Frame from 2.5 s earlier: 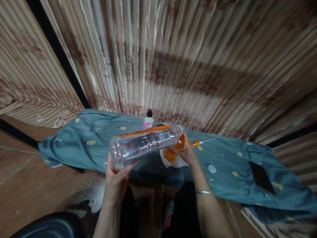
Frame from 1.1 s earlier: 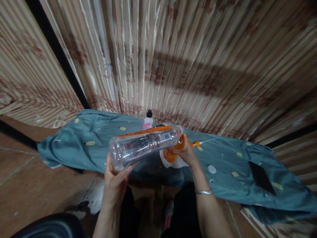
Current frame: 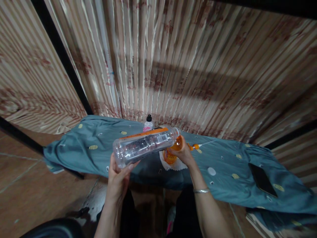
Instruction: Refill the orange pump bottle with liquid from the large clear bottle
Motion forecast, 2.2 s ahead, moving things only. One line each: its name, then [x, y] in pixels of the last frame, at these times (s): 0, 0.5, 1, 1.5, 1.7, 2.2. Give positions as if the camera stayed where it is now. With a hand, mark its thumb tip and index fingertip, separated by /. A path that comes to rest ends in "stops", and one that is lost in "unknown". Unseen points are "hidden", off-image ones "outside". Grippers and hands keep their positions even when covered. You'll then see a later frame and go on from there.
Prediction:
large clear plastic bottle with orange label: [145, 146] [148, 143] [147, 140] stops
left hand: [134, 162]/[123, 148] [134, 159]/[123, 144] [134, 155]/[125, 144] [134, 156]/[126, 139] stops

